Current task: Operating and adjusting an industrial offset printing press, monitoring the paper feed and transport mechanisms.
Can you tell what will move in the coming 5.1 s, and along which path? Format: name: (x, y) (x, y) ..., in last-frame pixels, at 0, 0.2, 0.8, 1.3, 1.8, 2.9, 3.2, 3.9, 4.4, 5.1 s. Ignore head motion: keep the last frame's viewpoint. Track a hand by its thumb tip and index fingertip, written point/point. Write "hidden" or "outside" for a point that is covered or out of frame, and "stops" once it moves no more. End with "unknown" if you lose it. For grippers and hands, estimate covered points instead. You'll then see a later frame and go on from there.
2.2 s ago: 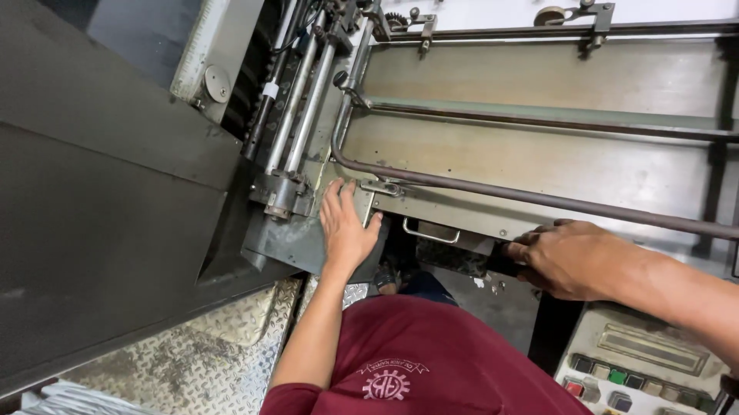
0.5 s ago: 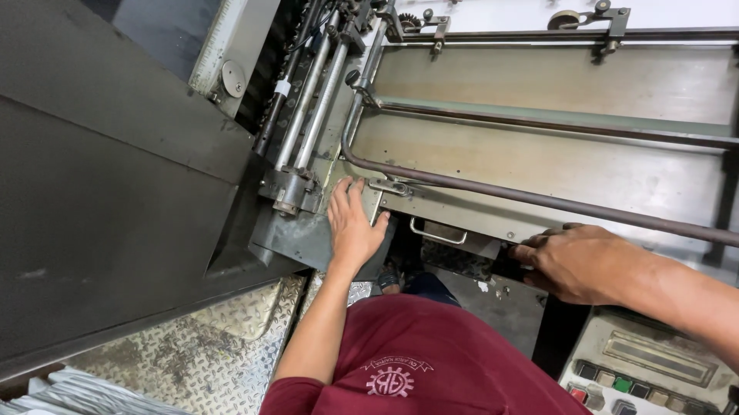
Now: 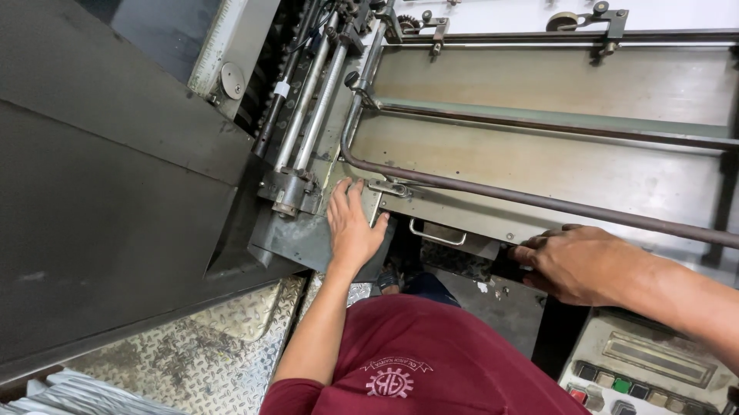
right hand: (540, 284)/(516, 249) (542, 285)/(514, 249) (544, 286)/(517, 248) (545, 285)/(530, 258) (531, 272)/(530, 258) (537, 286)/(535, 269) (537, 284)/(542, 269) (543, 281)/(516, 255) (555, 294)/(534, 257) (525, 281)/(513, 250)

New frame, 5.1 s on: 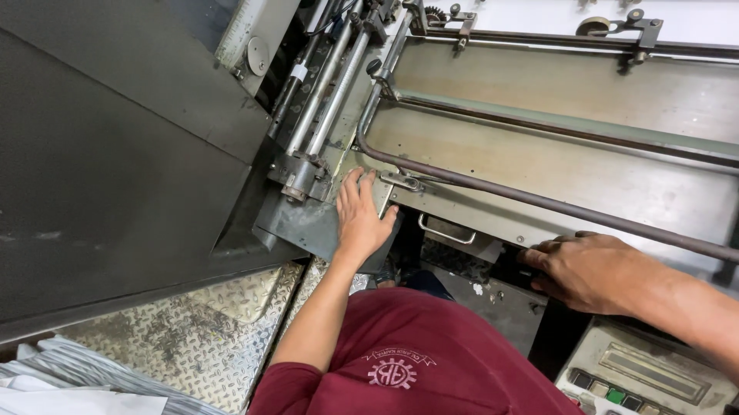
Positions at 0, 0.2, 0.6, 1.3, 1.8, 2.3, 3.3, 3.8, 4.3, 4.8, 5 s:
right hand: (540, 287)/(529, 254) (545, 287)/(532, 253) (551, 285)/(531, 251) (562, 293)/(530, 248) (548, 288)/(529, 248) (543, 285)/(529, 249) (563, 296)/(530, 251) (546, 287)/(529, 253) stops

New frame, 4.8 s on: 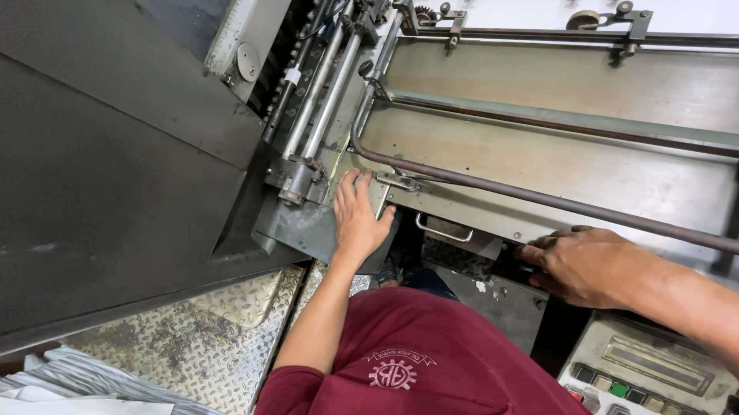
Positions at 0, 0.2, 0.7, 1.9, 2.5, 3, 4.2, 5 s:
right hand: (542, 283)/(524, 249) (543, 283)/(524, 249) (560, 289)/(530, 251) (546, 289)/(544, 269) (543, 290)/(542, 268) (543, 289)/(548, 272) (531, 270)/(533, 258) (544, 277)/(523, 249)

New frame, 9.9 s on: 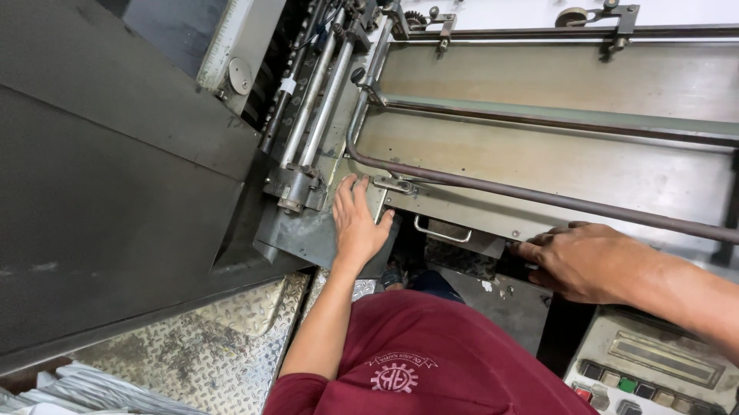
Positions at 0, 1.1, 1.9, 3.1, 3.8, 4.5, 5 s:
right hand: (554, 284)/(520, 244) (565, 287)/(521, 241) (565, 286)/(521, 242) (540, 278)/(522, 245) (547, 281)/(523, 244) (548, 280)/(533, 252) (542, 277)/(528, 251)

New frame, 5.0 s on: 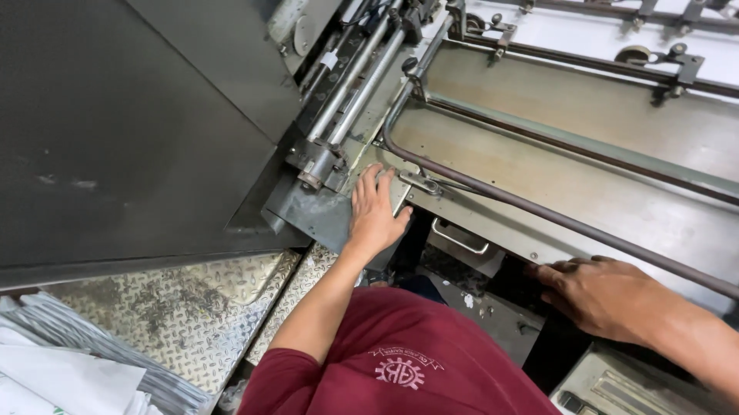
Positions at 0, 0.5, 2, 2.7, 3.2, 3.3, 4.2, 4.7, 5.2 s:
right hand: (553, 300)/(542, 272) (547, 298)/(535, 269) (552, 298)/(537, 267) (560, 301)/(539, 266) (559, 300)/(540, 266) (559, 300)/(539, 266) (547, 298)/(536, 270) (548, 304)/(541, 273) (569, 308)/(537, 265)

